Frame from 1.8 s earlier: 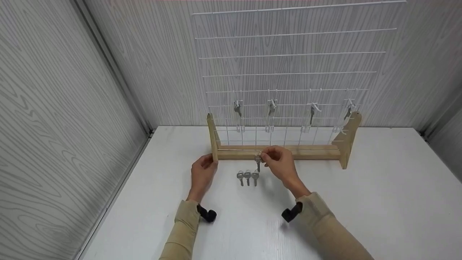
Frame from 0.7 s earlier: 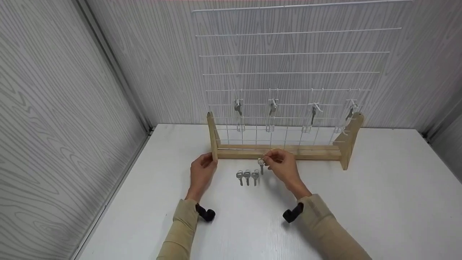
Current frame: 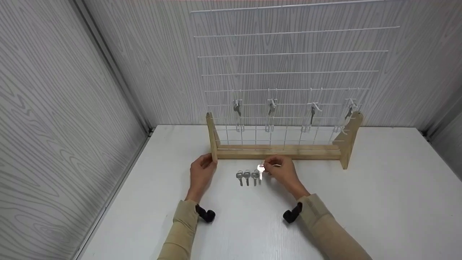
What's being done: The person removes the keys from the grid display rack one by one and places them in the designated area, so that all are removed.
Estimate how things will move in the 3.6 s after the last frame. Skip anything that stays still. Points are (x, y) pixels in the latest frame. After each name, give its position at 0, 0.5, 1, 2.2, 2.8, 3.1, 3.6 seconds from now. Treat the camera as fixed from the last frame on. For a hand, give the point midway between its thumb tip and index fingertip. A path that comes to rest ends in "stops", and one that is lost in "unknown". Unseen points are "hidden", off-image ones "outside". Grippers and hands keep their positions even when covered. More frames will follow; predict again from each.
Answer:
thin white stick: hidden hidden hidden hidden (278, 163) (286, 157) (308, 144)
right hand: (261, 161) (261, 164) (262, 166) (262, 166) (265, 159) (274, 153) (292, 141)

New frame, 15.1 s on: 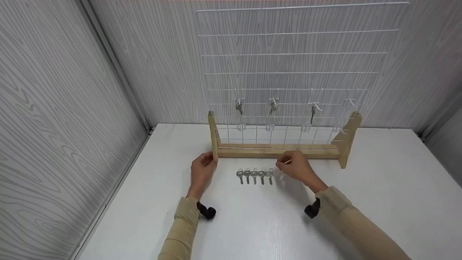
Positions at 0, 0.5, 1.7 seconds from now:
thin white stick: (285, 162) (296, 156) (324, 126)
right hand: (274, 160) (283, 153) (310, 123)

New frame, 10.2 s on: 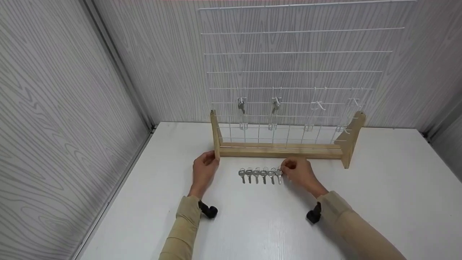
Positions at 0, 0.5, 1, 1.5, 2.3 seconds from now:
thin white stick: hidden hidden hidden (291, 162) (294, 147)
right hand: (278, 165) (278, 165) (278, 165) (279, 158) (281, 144)

